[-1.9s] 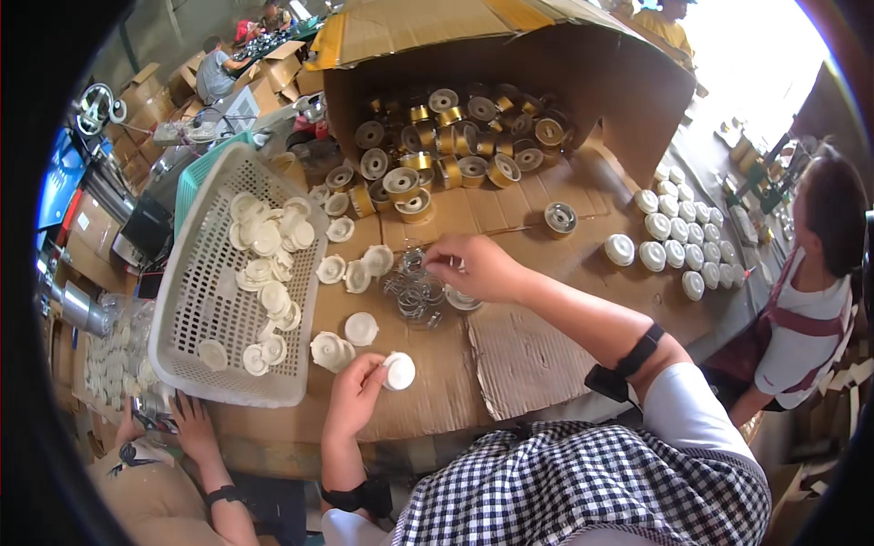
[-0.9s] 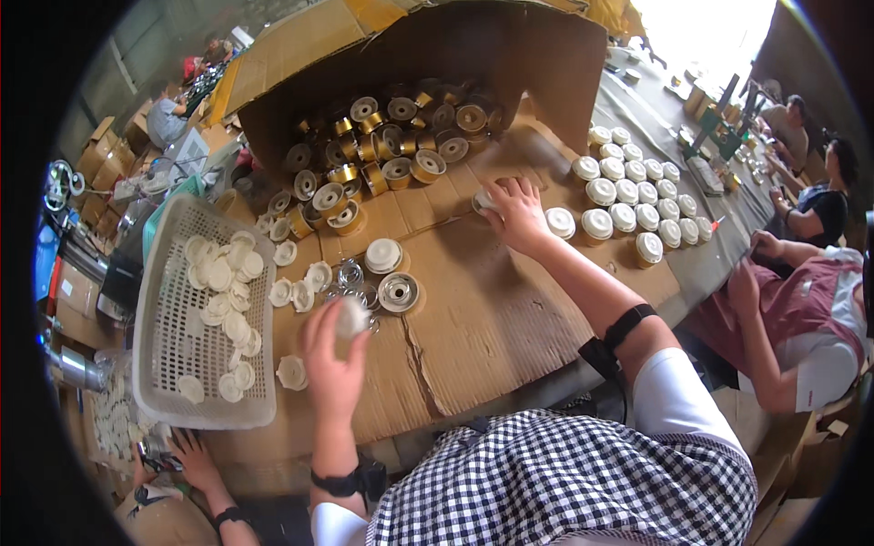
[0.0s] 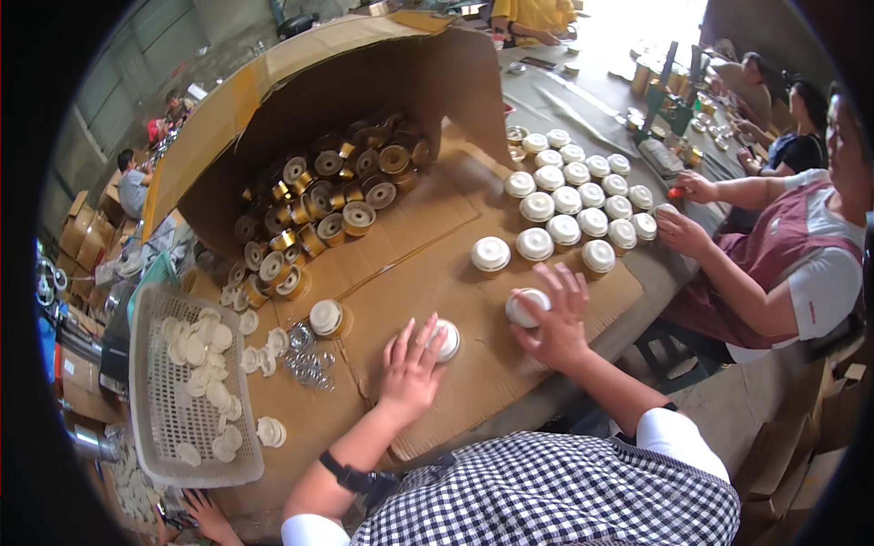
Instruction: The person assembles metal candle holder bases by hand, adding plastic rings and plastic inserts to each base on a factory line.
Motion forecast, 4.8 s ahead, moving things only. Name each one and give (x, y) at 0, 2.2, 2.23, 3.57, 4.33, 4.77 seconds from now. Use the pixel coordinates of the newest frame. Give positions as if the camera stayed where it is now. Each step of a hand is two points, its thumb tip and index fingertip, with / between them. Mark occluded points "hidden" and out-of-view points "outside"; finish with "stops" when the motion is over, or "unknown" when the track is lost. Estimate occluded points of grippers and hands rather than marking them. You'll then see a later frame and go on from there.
white plastic insert: (442, 339) (523, 232) (523, 232) (523, 232) hidden hidden
gold metal base: (442, 341) (513, 199) stops
gold base with white cap: (329, 318) (329, 318) (329, 318) (325, 327) (516, 253) (520, 251)
left hand: (442, 374)/(443, 332) (507, 296)/(497, 268) (507, 296)/(497, 268) (518, 342)/(518, 315) (343, 359)/(304, 325) (305, 355)/(283, 337)
right hand: (519, 330)/(517, 295) (516, 126)/(531, 110) (514, 125)/(530, 110) (352, 334)/(320, 309) (517, 279)/(510, 236) (462, 276)/(457, 242)

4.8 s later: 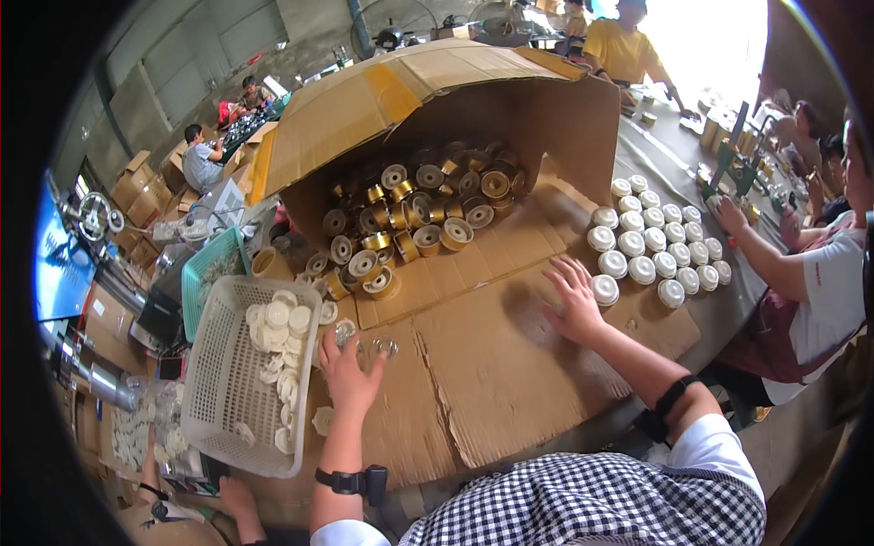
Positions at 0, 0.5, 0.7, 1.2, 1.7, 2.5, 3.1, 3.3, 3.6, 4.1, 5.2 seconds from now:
gold metal base: hidden hidden hidden (491, 277) (529, 314) stops
gold metal base: hidden hidden hidden (450, 274) (450, 274) (450, 274) (450, 274) (450, 274) (450, 274) (450, 274) (496, 286)
gold metal base: hidden hidden hidden hidden (527, 283) (527, 285) (527, 285) (527, 285) (527, 285) (527, 285) (516, 264)
gold metal base: hidden hidden hidden (522, 340) (522, 340) (522, 340) (522, 340) (522, 340) (556, 304) hidden (560, 336)
gold metal base: hidden hidden hidden (526, 365) (526, 365) (576, 347) (596, 342) (596, 349) stops
gold metal base: hidden hidden hidden (487, 337) (487, 337) (526, 320) (542, 364) stops
gold metal base: hidden hidden hidden (452, 307) (452, 307) (452, 307) (452, 307) (454, 305) (452, 309) (452, 309) (488, 313)
gold metal base: hidden hidden hidden (430, 300) (437, 326) stops
left hand: (378, 357)/(357, 336) (386, 247)/(356, 228) (406, 243)/(383, 220) (458, 341)/(438, 315) (489, 354)/(472, 323) (516, 347)/(518, 311) (506, 340)/(501, 329) (481, 326)/(471, 304) (488, 343)/(473, 314) (503, 330)/(505, 296) (507, 320)/(503, 312)
right hand: (543, 305)/(545, 272) (484, 190)/(489, 187) (452, 218)/(455, 211) (484, 290)/(483, 274) (522, 303)/(518, 281) (556, 354)/(564, 317) (584, 318)/(587, 305) (546, 328)/(556, 287) (534, 322)/(544, 284) (518, 335)/(536, 307) (504, 283)/(499, 267)

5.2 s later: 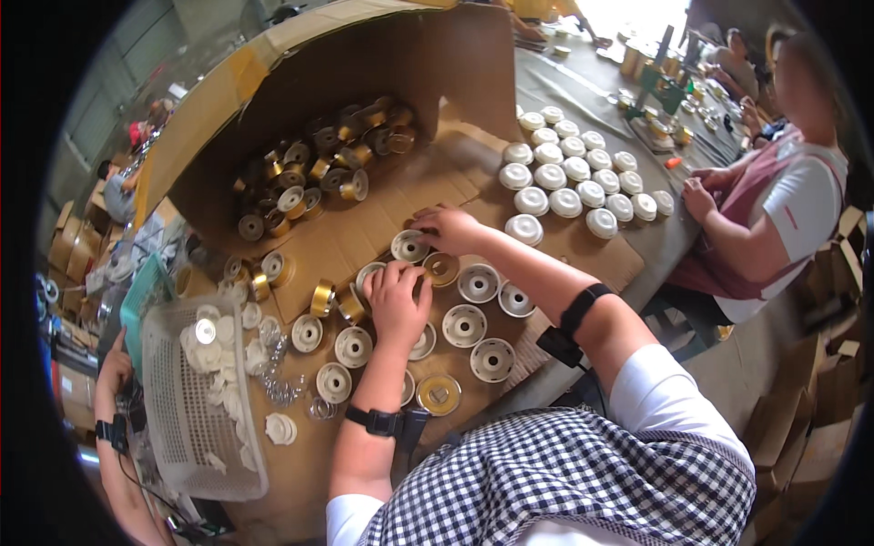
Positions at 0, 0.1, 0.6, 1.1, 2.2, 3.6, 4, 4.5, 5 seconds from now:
gold metal base: (438, 394) (438, 394) (438, 394) (438, 394) (448, 419) hidden (442, 402) stops
gold metal base: (441, 269) (441, 269) (427, 273) (427, 280) (425, 294) stops
gold metal base: (429, 218) (432, 220) (448, 229) stops
gold metal base: (351, 304) (351, 304) (325, 296) (323, 295) (343, 304) stops
bunch of wire springs: hidden hidden hidden hidden hidden (437, 401) (414, 374) (425, 361) (459, 322)
left hand: (427, 280)/(422, 272) (410, 279)/(406, 275) (334, 287)/(320, 278) (308, 277)/(301, 274) (370, 388)/(345, 362) (410, 395)/(409, 390) (406, 379)/(408, 354) (437, 375)/(420, 342) (464, 333)/(456, 305)
right hand: (420, 241)/(413, 225) (422, 251)/(416, 229) (425, 289)/(429, 258) (424, 271)/(430, 254) (468, 431)/(426, 395) (445, 396)/(424, 373) (509, 307)/(501, 295) (503, 318)/(500, 306) (503, 318)/(498, 309)

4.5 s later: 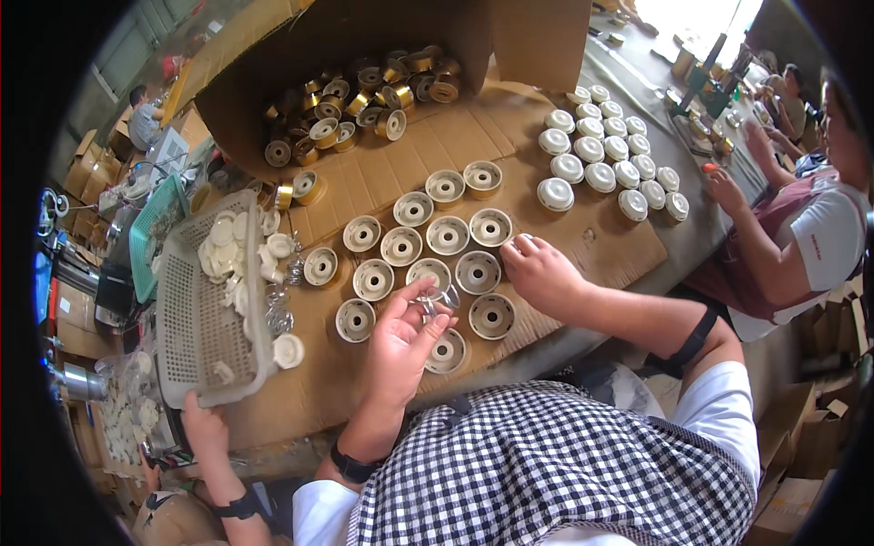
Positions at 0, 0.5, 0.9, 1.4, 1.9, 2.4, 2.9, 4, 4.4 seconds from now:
bunch of wire springs: (436, 302) (475, 272) hidden hidden hidden hidden hidden hidden hidden
bunch of wire springs: hidden hidden (292, 269) (306, 256) (294, 258) (336, 263) (360, 285) (383, 306) (379, 322)
left hand: (446, 317)/(433, 282) (478, 284)/(475, 253) (419, 289)/(403, 258) (313, 262)/(302, 243) (309, 257)/(295, 236) (356, 265)/(336, 242) (378, 292)/(356, 266) (403, 322)/(377, 281) (401, 334)/(376, 301)
right hand: (520, 277)/(519, 263) (520, 276)/(517, 267) (528, 257)/(509, 244) (339, 236)/(342, 225) (427, 170)/(423, 162) (404, 218)/(403, 223) (405, 277)/(391, 244) (406, 303)/(400, 292) (413, 326)/(399, 299)

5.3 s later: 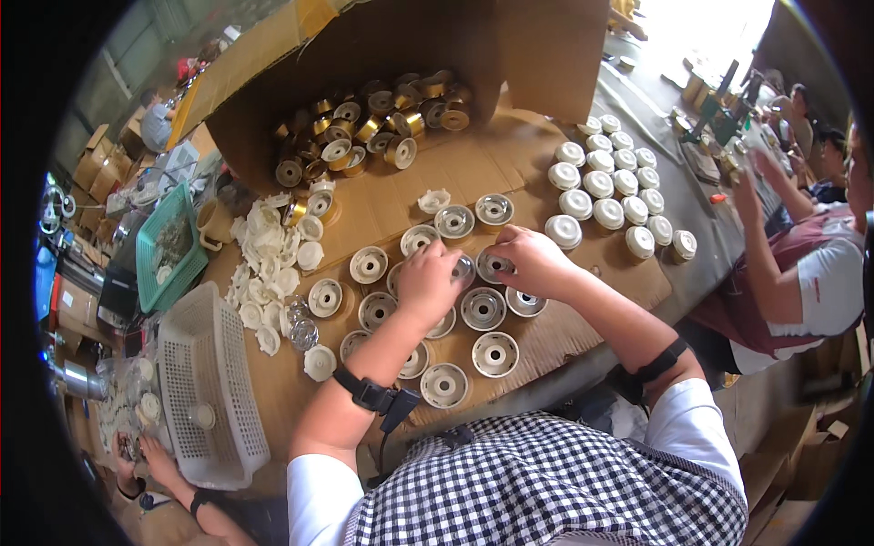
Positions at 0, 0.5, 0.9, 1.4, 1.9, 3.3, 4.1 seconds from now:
bunch of wire springs: (299, 325) (299, 325) (305, 297) (303, 268) (393, 314) (392, 289) (404, 348)
left hand: (463, 280)/(460, 252) (323, 329)/(310, 317) (287, 341)/(263, 327) (318, 285)/(295, 245) (399, 330)/(390, 291) (372, 299)/(384, 277) (392, 328)/(411, 355)
right hand: (502, 279)/(490, 256) (388, 294)/(378, 280) (319, 310)/(300, 292) (303, 260)/(317, 258) (400, 289)/(401, 303) (403, 258)/(395, 274) (429, 344)/(403, 322)

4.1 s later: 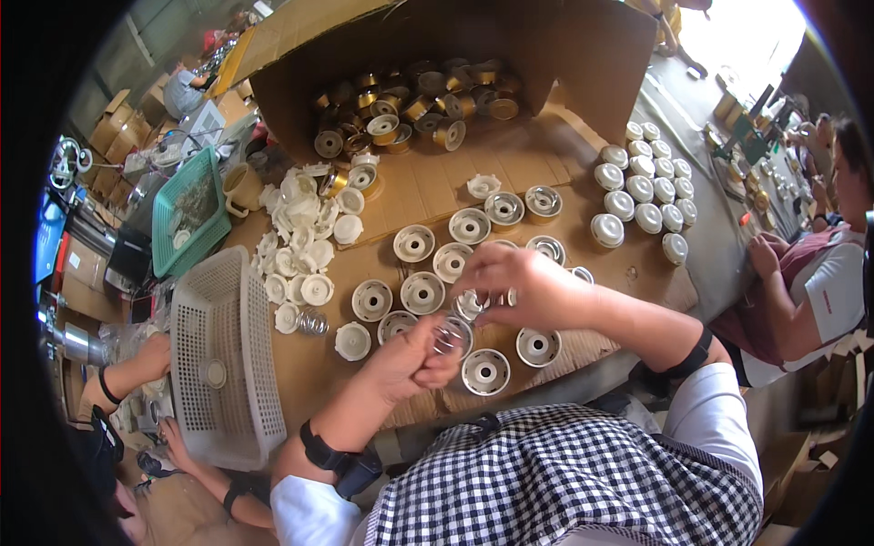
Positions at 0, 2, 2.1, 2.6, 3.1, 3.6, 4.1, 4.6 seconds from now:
bunch of wire springs: (313, 325) (313, 325) (313, 324) (347, 349) (408, 419) (419, 343) (416, 426) (411, 336)
left hand: (440, 310)/(458, 340) (322, 336)/(308, 301) (328, 332)/(314, 301) (372, 348)/(349, 316) (391, 375)/(427, 378) (426, 361)/(409, 324) (412, 356)/(442, 375) (385, 332)/(387, 304)
right hand: (483, 329)/(458, 305) (425, 263)/(411, 229) (428, 274)/(415, 236) (359, 336)/(374, 339) (464, 413)/(425, 407) (454, 360)/(436, 321) (474, 428)/(446, 428) (455, 361)/(454, 314)

